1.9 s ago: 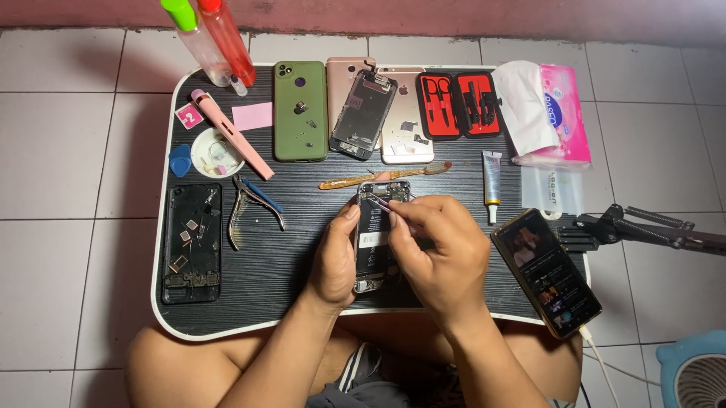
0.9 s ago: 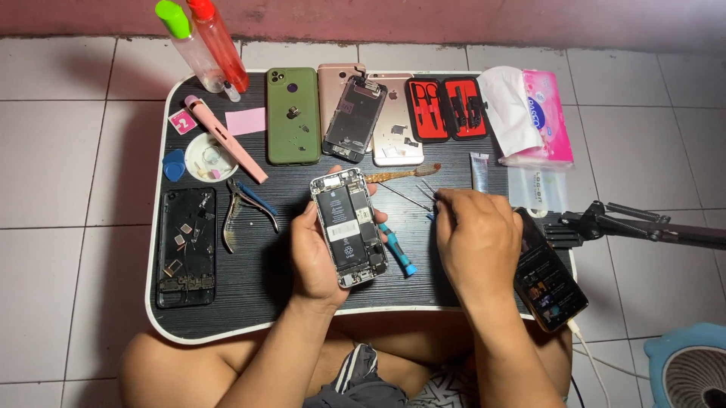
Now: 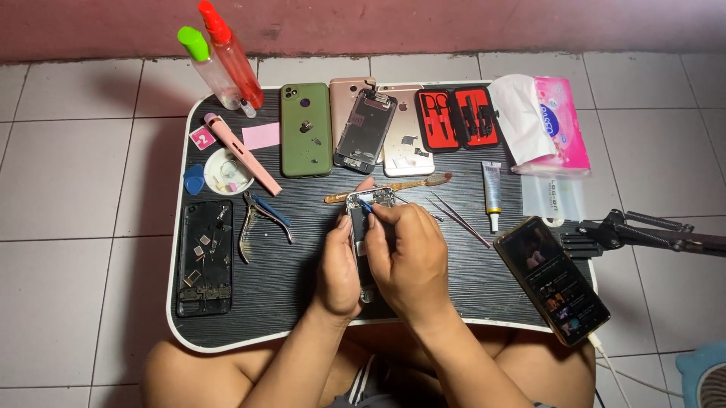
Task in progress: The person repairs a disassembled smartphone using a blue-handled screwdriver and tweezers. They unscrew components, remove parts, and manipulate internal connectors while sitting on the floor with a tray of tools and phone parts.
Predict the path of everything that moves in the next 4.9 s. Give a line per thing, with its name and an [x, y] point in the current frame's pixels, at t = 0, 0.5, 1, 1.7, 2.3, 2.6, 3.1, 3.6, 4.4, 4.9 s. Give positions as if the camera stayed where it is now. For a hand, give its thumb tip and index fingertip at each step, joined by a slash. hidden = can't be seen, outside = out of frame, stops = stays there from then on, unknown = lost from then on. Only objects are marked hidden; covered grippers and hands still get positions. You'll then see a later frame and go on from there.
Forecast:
opened smartphone with exposed battery: [366, 240] [369, 237] [379, 242] [383, 252] [368, 260] [367, 258] [370, 260] [370, 257] [378, 256] [378, 256]
blue plastic pry tool: [368, 207] [368, 211] [392, 219] [380, 205] [392, 203] [390, 203] [397, 204] [400, 207] [393, 209] [390, 218]
left hand: [343, 218]/[361, 180] [349, 219]/[363, 180] [359, 223]/[366, 180] [359, 219]/[377, 180] [354, 204]/[412, 233] [354, 206]/[406, 236] [368, 204]/[420, 235] [367, 204]/[417, 233] [365, 217]/[399, 194] [364, 218]/[400, 193]
right hand: [375, 219]/[378, 214] [374, 221]/[376, 223] [385, 215]/[383, 212] [392, 213]/[389, 213] [404, 200]/[395, 202] [411, 204]/[401, 207] [408, 200]/[404, 200] [411, 199]/[406, 200] [406, 221]/[400, 213] [405, 228]/[401, 223]

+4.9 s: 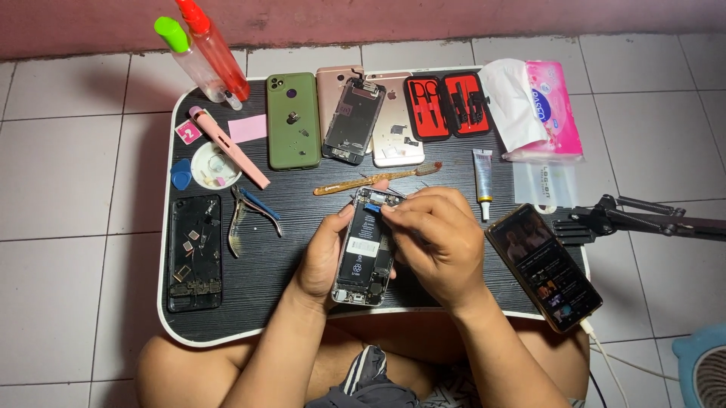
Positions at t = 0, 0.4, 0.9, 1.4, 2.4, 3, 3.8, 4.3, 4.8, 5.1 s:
opened smartphone with exposed battery: [366, 247] [370, 247] [351, 235] [350, 233] [357, 231] [364, 231] [362, 232] [361, 231] stops
blue plastic pry tool: [375, 209] [429, 190] [457, 188] stops
blue-handled screwdriver: [413, 248] [413, 248] [405, 236] [474, 219] [437, 222] [428, 224] [436, 232] [427, 238] stops
left hand: [350, 209]/[387, 183] [349, 211]/[388, 184] [318, 207]/[354, 175] [354, 230]/[344, 186] [375, 231]/[346, 179] [378, 233]/[352, 181] [380, 233]/[344, 177] [378, 232]/[345, 177] [376, 229]/[346, 175] [375, 225]/[347, 170]
right hand: [391, 218]/[386, 214] [432, 195]/[433, 189] [407, 230]/[414, 225] [475, 226]/[485, 214] [417, 232]/[493, 221] [422, 229]/[473, 229] [448, 247]/[482, 240] [426, 253]/[472, 260] [429, 260]/[462, 271] [436, 260]/[465, 269]

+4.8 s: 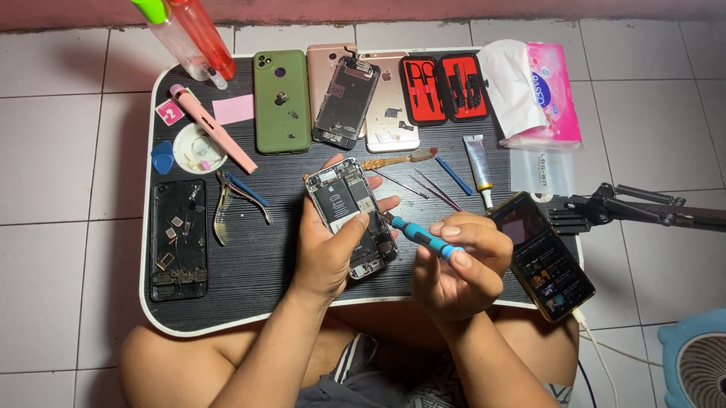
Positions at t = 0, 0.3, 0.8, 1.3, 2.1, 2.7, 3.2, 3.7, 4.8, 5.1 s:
opened smartphone with exposed battery: [351, 219] [349, 217] [346, 218] [355, 212] [348, 212] [341, 213] [335, 215] [339, 223] [341, 231] [340, 231]
blue-handled screwdriver: [419, 235] [422, 234] [381, 272] [414, 221] [428, 213] [479, 220] [450, 246] [436, 275] [430, 284] [430, 284]
left hand: [369, 217]/[338, 160] [368, 214]/[339, 155] [362, 217]/[348, 182] [370, 207]/[363, 182] [362, 204]/[343, 178] [348, 206]/[301, 166] [344, 216]/[295, 171] [349, 227]/[289, 183] [348, 231]/[288, 177] [349, 230]/[289, 176]
right hand: [424, 251]/[458, 262] [431, 251]/[461, 261] [388, 330]/[380, 323] [416, 238]/[442, 231] [431, 230]/[460, 222] [490, 223]/[491, 212] [451, 260]/[466, 249] [433, 289]/[452, 277] [427, 304]/[443, 291] [426, 305]/[444, 294]

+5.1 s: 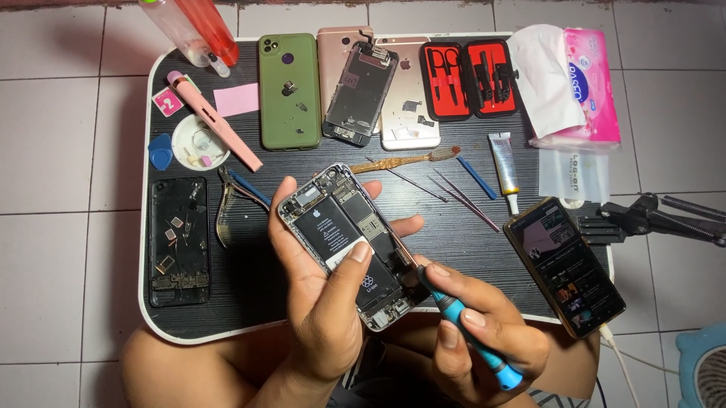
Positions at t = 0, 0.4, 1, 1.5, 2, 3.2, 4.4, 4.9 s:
opened smartphone with exposed battery: [354, 246] [356, 247] [354, 247] [358, 246] [355, 246] [360, 239] [366, 214] [359, 215]
blue-handled screwdriver: [456, 312] [456, 315] [444, 324] [451, 321] [446, 320] [453, 306] [492, 214] [480, 211]
left hand: [364, 246]/[297, 181] [367, 247]/[299, 182] [367, 247]/[301, 184] [370, 246]/[306, 182] [368, 246]/[301, 182] [371, 241]/[311, 184] [394, 206]/[367, 173] [386, 202]/[354, 176]
right hand: [451, 334]/[473, 325] [454, 338]/[475, 326] [436, 341]/[454, 335] [445, 343]/[468, 336] [442, 340]/[460, 332] [447, 320]/[466, 312] [479, 219]/[580, 211] [459, 218]/[541, 186]

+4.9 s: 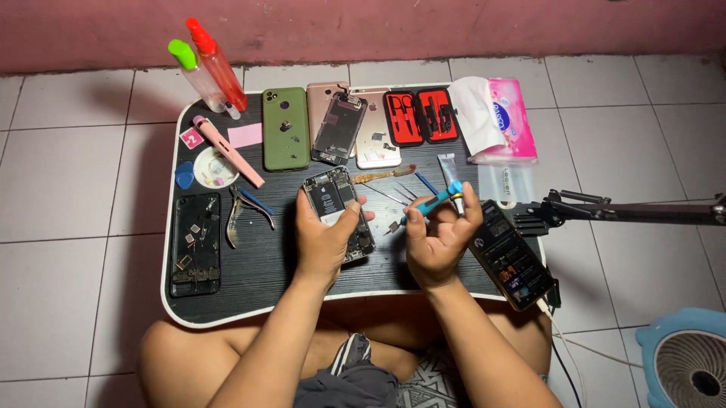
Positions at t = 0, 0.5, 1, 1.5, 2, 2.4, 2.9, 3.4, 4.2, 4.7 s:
opened smartphone with exposed battery: [338, 215] [335, 207] [340, 209] [339, 211] [343, 212] [343, 210] [341, 212] [342, 212] [340, 211] [352, 236]
blue-handled screwdriver: [425, 206] [427, 198] [418, 206] [417, 210] [409, 211] [402, 212] [387, 208] [391, 198] [386, 198] [438, 182]
left hand: [358, 205]/[334, 187] [340, 205]/[308, 175] [345, 203]/[318, 167] [322, 205]/[315, 160] [325, 203]/[315, 158] [330, 203]/[318, 157] [339, 204]/[316, 159] [345, 211]/[319, 162] [342, 210]/[317, 162] [369, 228]/[336, 190]
right hand: [411, 213]/[464, 185] [415, 202]/[470, 179] [407, 207]/[452, 177] [405, 212]/[460, 194] [394, 214]/[440, 198] [387, 218]/[431, 200] [391, 210]/[402, 191] [410, 199]/[418, 165] [399, 194]/[422, 164] [463, 175]/[474, 171]

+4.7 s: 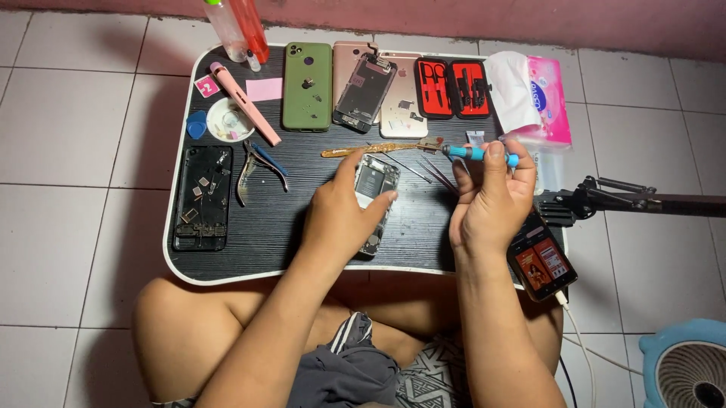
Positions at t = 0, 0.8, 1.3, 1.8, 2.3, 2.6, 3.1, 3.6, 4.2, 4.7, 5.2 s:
blue-handled screwdriver: [471, 153] [457, 173] [442, 191] [429, 200] [421, 191] [432, 216] [447, 252] [543, 227] [479, 244] [470, 261] [470, 259]
left hand: [391, 197]/[359, 154] [397, 166]/[386, 142] [322, 126]/[321, 124] [295, 106]/[295, 108] [353, 150]/[349, 127] [389, 204]/[402, 196] [405, 245]/[428, 233] [384, 235]/[366, 189] [460, 234]/[461, 208] [457, 246]/[452, 242] [436, 229]/[437, 221]
right hand: [501, 147]/[511, 145] [485, 164]/[494, 175] [461, 182]/[482, 196] [443, 192]/[462, 204] [422, 200]/[448, 218] [448, 211]/[468, 215] [438, 276]/[448, 231] [548, 248]/[529, 214] [482, 262]/[479, 245] [476, 279]/[468, 257] [470, 278]/[476, 249]

